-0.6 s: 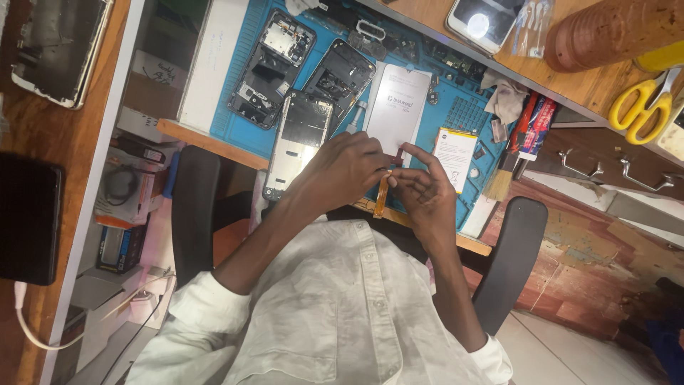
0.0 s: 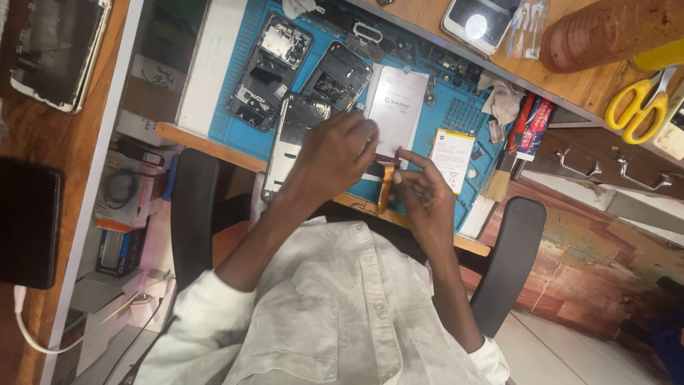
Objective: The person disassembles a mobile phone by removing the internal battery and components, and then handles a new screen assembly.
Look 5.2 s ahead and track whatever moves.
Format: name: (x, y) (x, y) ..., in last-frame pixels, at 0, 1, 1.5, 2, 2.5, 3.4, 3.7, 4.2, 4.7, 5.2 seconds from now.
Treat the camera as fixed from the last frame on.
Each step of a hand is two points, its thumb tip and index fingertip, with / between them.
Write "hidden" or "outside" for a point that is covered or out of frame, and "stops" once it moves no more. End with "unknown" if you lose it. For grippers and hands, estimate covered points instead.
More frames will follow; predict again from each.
left hand: (375, 140)/(371, 138) (280, 236)/(267, 232) (349, 189)/(375, 163) (342, 195)/(370, 168) (340, 177)/(333, 169) (378, 156)/(386, 116) (381, 161)/(393, 86) (380, 153)/(389, 85) (371, 154)/(396, 106) (378, 162)/(382, 134)
right hand: (394, 183)/(400, 150) (367, 171)/(411, 119) (397, 152)/(414, 116) (398, 157)/(411, 122) (399, 157)/(412, 122) (397, 157)/(411, 123) (399, 158)/(412, 123) (382, 153)/(410, 123) (383, 150)/(418, 122) (389, 139)/(417, 121)

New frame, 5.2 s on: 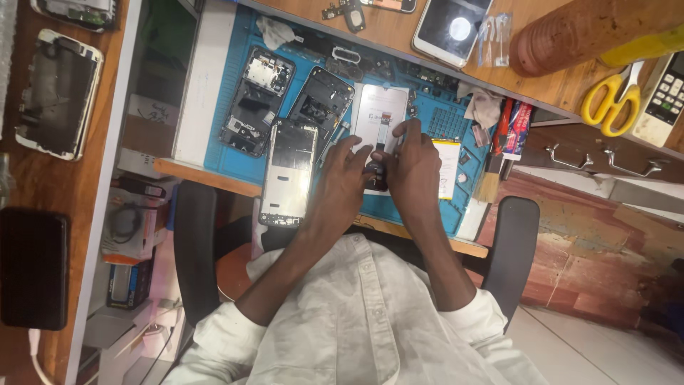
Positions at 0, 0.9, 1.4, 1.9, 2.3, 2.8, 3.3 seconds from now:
left hand: (368, 176)/(368, 150) (362, 175)/(368, 148) (363, 180)/(371, 149) (382, 148)/(387, 113) (386, 154)/(389, 108) (387, 151)/(389, 110) (321, 186)/(275, 133)
right hand: (377, 153)/(400, 134) (372, 164)/(400, 144) (376, 162)/(403, 147) (388, 197)/(398, 160) (394, 179)/(397, 166) (393, 175)/(397, 165) (401, 155)/(404, 145)

